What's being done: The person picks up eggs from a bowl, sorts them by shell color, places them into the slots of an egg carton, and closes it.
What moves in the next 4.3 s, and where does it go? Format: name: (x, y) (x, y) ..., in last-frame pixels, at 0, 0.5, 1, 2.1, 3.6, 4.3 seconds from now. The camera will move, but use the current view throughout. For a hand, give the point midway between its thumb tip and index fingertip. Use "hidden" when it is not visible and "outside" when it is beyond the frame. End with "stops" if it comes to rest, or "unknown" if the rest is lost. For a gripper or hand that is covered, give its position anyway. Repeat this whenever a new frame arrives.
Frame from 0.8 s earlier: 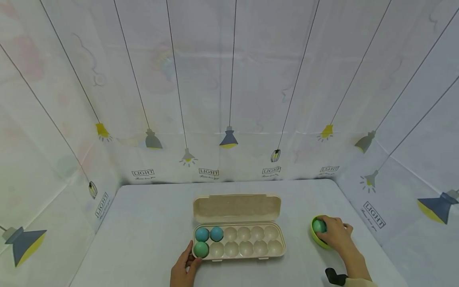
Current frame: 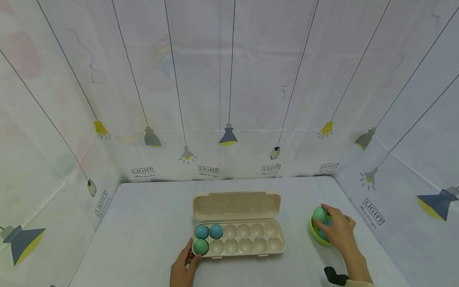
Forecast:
green egg: (320, 214) (312, 209) (294, 210) (247, 219) (216, 247) (216, 248)
right hand: (323, 211) (314, 207) (297, 208) (252, 216) (221, 245) (221, 245)

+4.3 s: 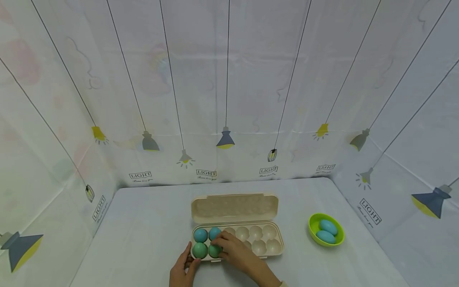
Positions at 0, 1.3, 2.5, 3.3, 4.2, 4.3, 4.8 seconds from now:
blue egg: (326, 237) (326, 237) (326, 237) (323, 235) (323, 234) (322, 232) (320, 222)
right hand: (220, 248) (263, 221) (322, 219) (324, 231) (322, 229) (322, 228) (321, 218)

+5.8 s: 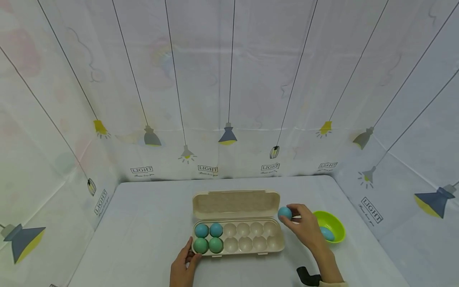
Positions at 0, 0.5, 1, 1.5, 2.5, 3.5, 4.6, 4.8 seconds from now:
blue egg: (285, 214) (261, 215) (239, 223) (230, 228) stops
right hand: (288, 211) (264, 213) (244, 221) (235, 225) (235, 225) (280, 210) (332, 220) (332, 223)

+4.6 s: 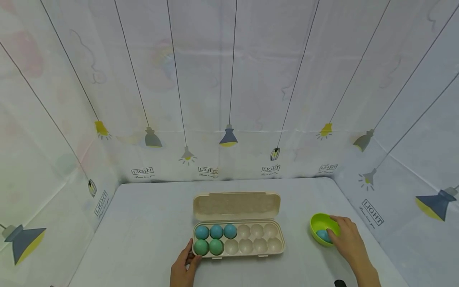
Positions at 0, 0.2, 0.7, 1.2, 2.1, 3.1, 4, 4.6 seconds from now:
blue egg: (325, 235) (325, 235) (324, 234) (323, 231) (317, 219) (254, 223) (245, 230) (244, 231)
right hand: (333, 222) (332, 225) (324, 229) (324, 226) (318, 214) (258, 221) (249, 226) (248, 227)

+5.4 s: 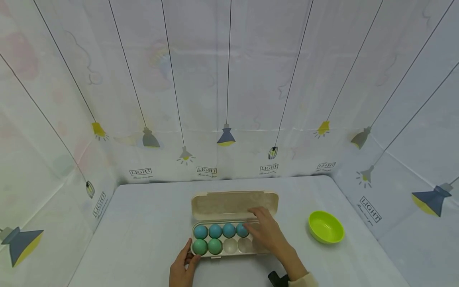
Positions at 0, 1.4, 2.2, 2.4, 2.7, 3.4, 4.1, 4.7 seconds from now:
beige egg carton with hinged lid: (236, 225) (236, 225) (236, 225) (236, 225) (236, 226) (236, 229) (236, 236) (236, 236)
left hand: (202, 243) (203, 243) (191, 206) (197, 194) (201, 195) (201, 202) (205, 229) (206, 243)
right hand: (251, 216) (275, 188) (274, 189) (275, 190) (278, 191) (281, 196) (282, 225) (281, 240)

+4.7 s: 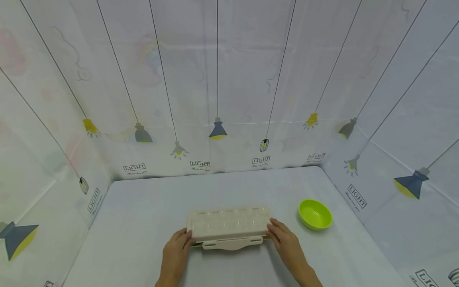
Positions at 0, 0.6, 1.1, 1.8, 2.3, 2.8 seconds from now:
right hand: (272, 228) (272, 232) (268, 237) (267, 236) (266, 234) (264, 230)

